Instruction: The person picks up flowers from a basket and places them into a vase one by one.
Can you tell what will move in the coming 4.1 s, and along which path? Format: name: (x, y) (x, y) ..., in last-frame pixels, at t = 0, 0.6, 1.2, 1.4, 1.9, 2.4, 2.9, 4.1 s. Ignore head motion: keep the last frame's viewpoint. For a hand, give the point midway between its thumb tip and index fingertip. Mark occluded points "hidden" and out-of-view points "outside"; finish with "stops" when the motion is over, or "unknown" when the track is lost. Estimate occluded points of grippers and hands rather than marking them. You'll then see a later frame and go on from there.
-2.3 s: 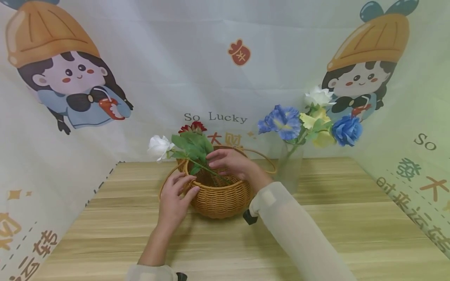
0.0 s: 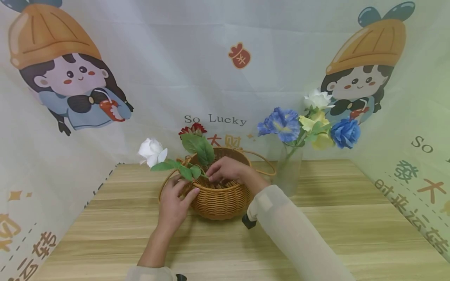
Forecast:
large white rose with leafy stem: (177, 165) (184, 146) (194, 123) (201, 116) (232, 99) (265, 82) (287, 76) (340, 70)
right hand: (204, 175) (204, 165) (209, 154) (212, 151) (230, 141) (249, 127) (268, 121) (305, 109)

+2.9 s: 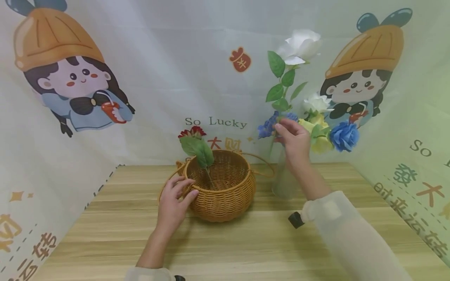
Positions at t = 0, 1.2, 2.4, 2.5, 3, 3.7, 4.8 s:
large white rose with leafy stem: (287, 80) (339, 74) (346, 95) (345, 96) (343, 96) (334, 98) (331, 108)
right hand: (268, 124) (304, 112) (304, 129) (303, 129) (300, 130) (297, 132) (294, 139)

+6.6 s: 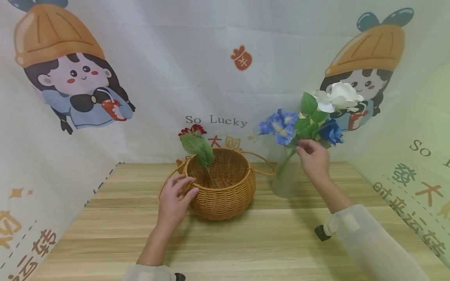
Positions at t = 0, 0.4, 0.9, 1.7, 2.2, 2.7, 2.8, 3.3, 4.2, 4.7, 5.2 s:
right hand: (287, 145) (287, 147) (284, 150) (274, 157) (265, 157) (246, 153) (239, 151) (215, 149) (205, 164) (202, 168) (201, 170)

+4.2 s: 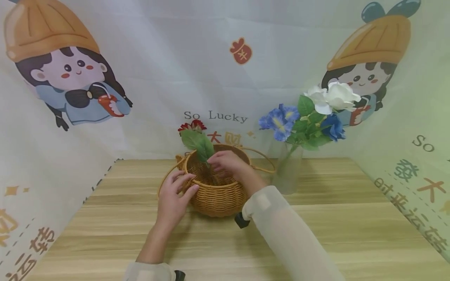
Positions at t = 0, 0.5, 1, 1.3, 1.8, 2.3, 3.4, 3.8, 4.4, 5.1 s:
red flower with leafy stem: (199, 142) (199, 142) (199, 142) (196, 144) (193, 145) (194, 144) (194, 136) (187, 139) (195, 128) (207, 110)
right hand: (204, 160) (201, 164) (200, 166) (200, 166) (197, 170) (200, 167) (204, 164) (204, 162) (206, 154) (211, 145)

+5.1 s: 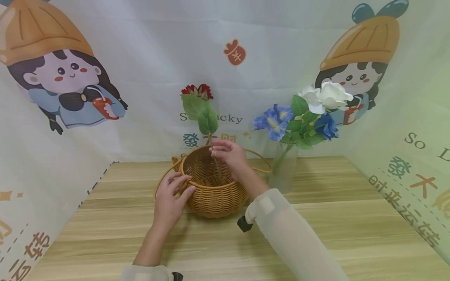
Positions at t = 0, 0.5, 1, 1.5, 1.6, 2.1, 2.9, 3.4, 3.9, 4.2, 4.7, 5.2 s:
red flower with leafy stem: (202, 112) (214, 109) (216, 108) (223, 105) (227, 104) (252, 93) (306, 93) (340, 84) (345, 84) (343, 90) (346, 97) (346, 100)
right hand: (207, 146) (210, 145) (209, 146) (212, 145) (214, 144) (229, 138) (267, 133) (292, 121) (298, 116) (297, 119) (299, 124) (298, 126)

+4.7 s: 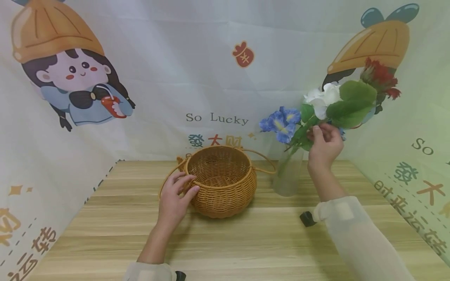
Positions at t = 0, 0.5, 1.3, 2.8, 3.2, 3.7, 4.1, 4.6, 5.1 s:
red flower with leafy stem: (354, 101) (353, 104) (350, 101) (337, 116) (338, 116) (335, 116) (329, 120) (324, 120) (325, 120)
right hand: (305, 127) (304, 128) (302, 126) (294, 141) (294, 140) (293, 139) (291, 142) stops

